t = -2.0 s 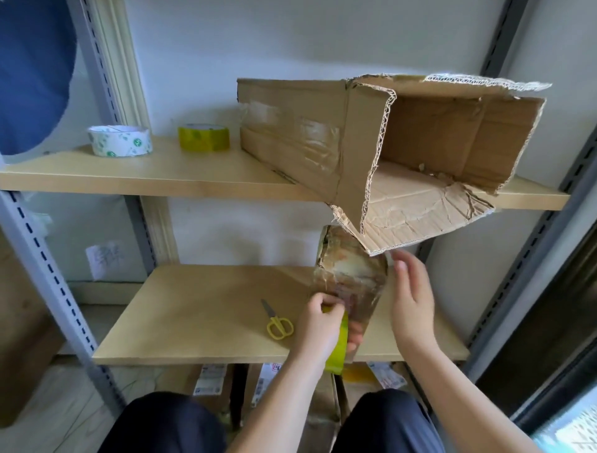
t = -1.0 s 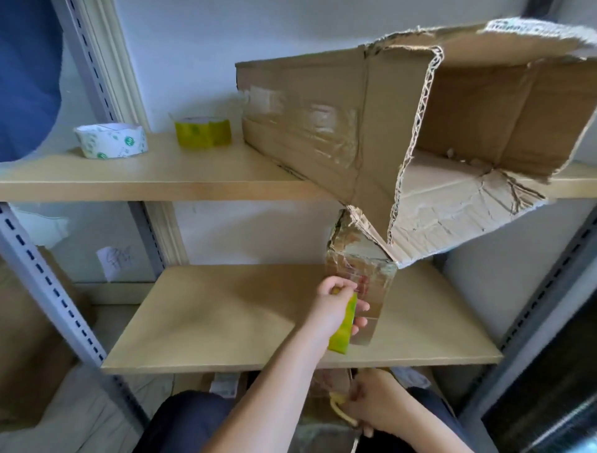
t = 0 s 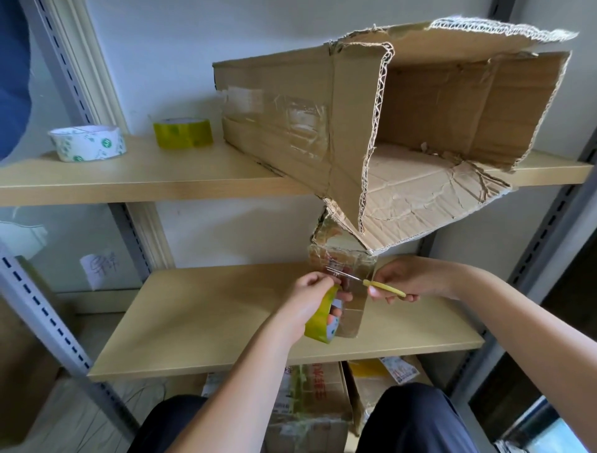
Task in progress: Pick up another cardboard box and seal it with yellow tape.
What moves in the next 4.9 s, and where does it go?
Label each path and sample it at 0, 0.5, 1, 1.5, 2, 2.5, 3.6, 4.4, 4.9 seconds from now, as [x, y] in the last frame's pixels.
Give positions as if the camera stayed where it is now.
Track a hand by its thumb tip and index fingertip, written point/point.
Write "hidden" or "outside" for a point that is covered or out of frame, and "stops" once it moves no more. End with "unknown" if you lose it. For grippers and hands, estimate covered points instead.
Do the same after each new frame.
small taped cardboard box: [341, 266] [341, 266] [341, 266] [341, 266] [333, 276] [348, 292] outside stops
yellow tape roll: [324, 314] [316, 333] [254, 387] [266, 386] [271, 393] [289, 315] [232, 444] outside outside
yellow-handled scissors: [368, 283] [364, 302] [287, 325] [278, 323] stops
left hand: [333, 278]/[339, 284] [329, 298]/[333, 306] [261, 350]/[267, 354] [268, 350]/[278, 351] [273, 354]/[282, 360] [292, 284]/[298, 285] [241, 376]/[276, 409] [228, 438]/[198, 452] [255, 445]/[237, 438]
right hand: [361, 288]/[380, 299] [358, 313]/[366, 316] [306, 331]/[307, 337] [298, 302]/[293, 299] [332, 269]/[342, 243] [360, 273]/[360, 271] [267, 383]/[267, 370] [419, 419]/[421, 430] outside

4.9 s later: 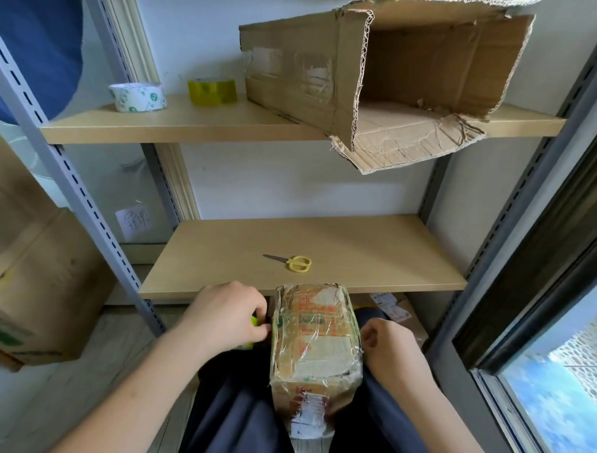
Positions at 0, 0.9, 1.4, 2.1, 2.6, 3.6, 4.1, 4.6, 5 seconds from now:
small taped cardboard box: [315, 353] [309, 344] [315, 352] [334, 317] [306, 287] stops
yellow tape roll: [244, 332] [237, 349] [247, 356] [303, 294] [301, 299] [298, 296] [297, 292] [296, 296] [296, 299]
yellow-handled scissors: [290, 262] [290, 262] [290, 262] [290, 262] [290, 262] [286, 221] [309, 247] [352, 295] [345, 292]
left hand: [273, 321]/[260, 319] [263, 324]/[255, 326] [270, 331]/[269, 339] [334, 266]/[333, 276] [333, 268]/[328, 277] [324, 266]/[323, 279] [323, 271]/[328, 284] [327, 274]/[324, 287] [325, 276]/[325, 290]
right hand: [372, 346]/[361, 347] [327, 308]/[341, 336] [340, 310]/[360, 348] [395, 280]/[391, 277] [305, 245]/[302, 247] [287, 226]/[297, 237] unknown

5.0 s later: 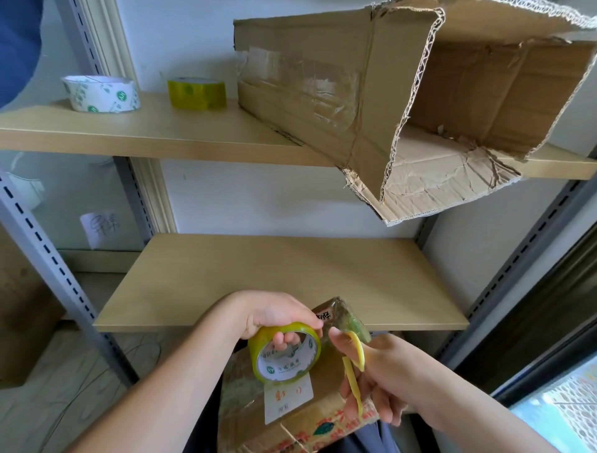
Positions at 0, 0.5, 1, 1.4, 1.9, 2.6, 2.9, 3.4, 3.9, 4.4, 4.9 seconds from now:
small taped cardboard box: [303, 392] [303, 392] [303, 392] [303, 392] [323, 373] [292, 411] [291, 424] [312, 400] [312, 400] [312, 400] [315, 418]
yellow tape roll: [285, 352] [267, 357] [259, 277] [274, 284] [268, 298] [238, 316] [241, 328] [218, 328] outside outside outside
yellow-handled scissors: [350, 362] [351, 356] [377, 288] [352, 289] [358, 296] stops
left hand: [320, 325]/[319, 340] [294, 316]/[295, 330] [260, 255]/[266, 259] [275, 264]/[280, 266] [260, 271]/[265, 274] [241, 271]/[252, 278] [235, 275]/[255, 287] [210, 288]/[234, 289] [183, 384]/[196, 406] outside outside
right hand: [327, 321]/[344, 398] [328, 349]/[346, 390] [383, 298]/[375, 305] [358, 285]/[363, 285] [339, 344]/[346, 337] [302, 451]/[255, 338] outside/[246, 367] [231, 273]/[228, 275] [232, 289]/[239, 296] [248, 335]/[255, 339] [249, 353]/[274, 283]

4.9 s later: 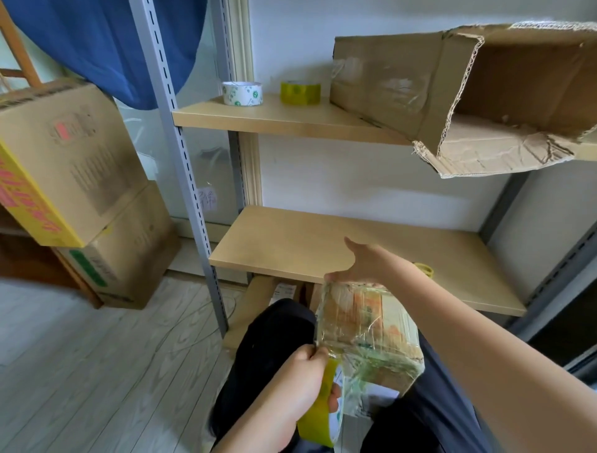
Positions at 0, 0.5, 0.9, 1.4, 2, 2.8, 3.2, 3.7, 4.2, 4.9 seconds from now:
small taped cardboard box: [368, 341] [371, 348] [371, 348] [371, 348] [358, 312] [345, 277] stops
yellow tape roll: [323, 400] [324, 394] [330, 394] [325, 380] [283, 317] [296, 282] [290, 288] [280, 293] [272, 285] [276, 272]
yellow-handled scissors: [422, 269] [422, 269] [422, 269] [422, 269] [422, 269] [410, 262] [398, 263] [365, 268] [310, 277] [373, 239]
left hand: [322, 346]/[327, 350] [321, 338]/[299, 301] [323, 329]/[310, 300] [334, 311]/[331, 320] [323, 276]/[322, 291] [316, 270]/[324, 279] [311, 273]/[320, 276] [314, 275]/[301, 287] [304, 269]/[302, 279] [317, 256]/[301, 267]
right hand: [326, 277]/[345, 237] [306, 299]/[316, 307] [313, 283]/[313, 266] [371, 263]/[377, 254] [389, 282]/[376, 299] [425, 271]/[416, 269] [405, 261]/[409, 269] unknown

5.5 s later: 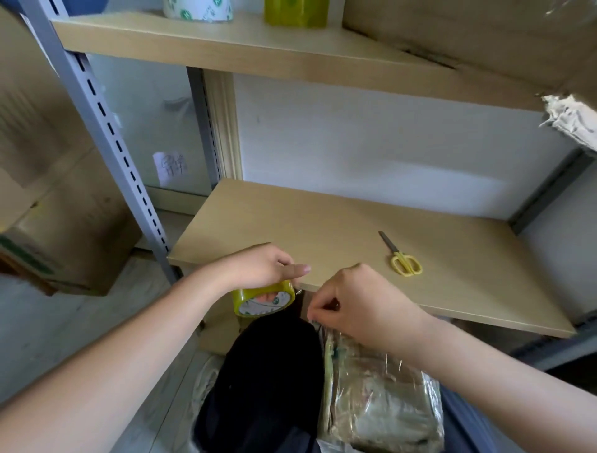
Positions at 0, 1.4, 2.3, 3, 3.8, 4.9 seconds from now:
small taped cardboard box: [382, 392] [382, 392] [382, 392] [382, 392] [382, 392] outside
yellow tape roll: [264, 297] outside outside [334, 401] outside [294, 433]
left hand: [313, 266]/[293, 285] outside/[496, 403] outside/[501, 403] [369, 405]/[390, 368] [301, 441]/[276, 408] [333, 422]/[317, 431]
right hand: [310, 311]/[316, 322] [457, 402]/[417, 375] [426, 399]/[416, 398] [425, 372]/[426, 390] outside outside/[461, 372]

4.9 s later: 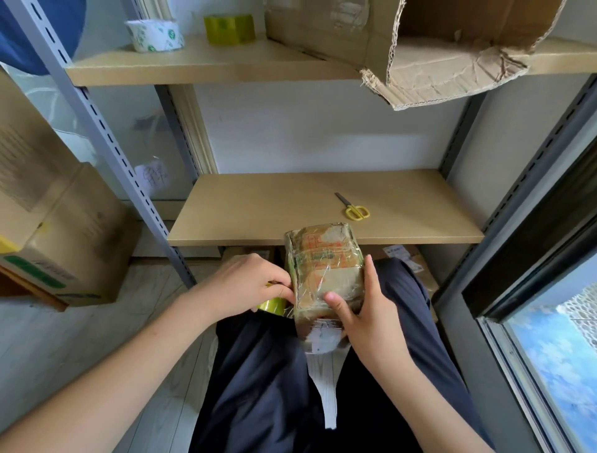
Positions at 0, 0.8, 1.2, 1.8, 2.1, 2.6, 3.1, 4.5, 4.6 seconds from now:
small taped cardboard box: [325, 285] [341, 295] [347, 293] [347, 293] [347, 293] [347, 293] [347, 293] [349, 273] [345, 264]
yellow tape roll: [272, 302] [280, 261] [278, 252] [282, 253] [279, 252] [272, 261] [271, 264] [257, 214] [249, 204]
yellow-handled scissors: [351, 208] [351, 208] [350, 204] [346, 204] [316, 172] [323, 216] [307, 219] [340, 172] [340, 172]
left hand: [295, 290]/[287, 299] [304, 232]/[305, 244] [302, 229]/[301, 235] [305, 228]/[306, 235] [301, 229]/[298, 231] [295, 232]/[290, 238] [295, 231]/[286, 243] [256, 184]/[261, 188] [247, 174]/[253, 179]
right hand: [321, 292]/[370, 248] [310, 222]/[307, 223] [351, 208]/[362, 216] [350, 209]/[359, 209] [327, 180]/[329, 184] [315, 181]/[322, 265] [287, 203]/[312, 257] [316, 227]/[314, 233] [318, 232]/[314, 236]

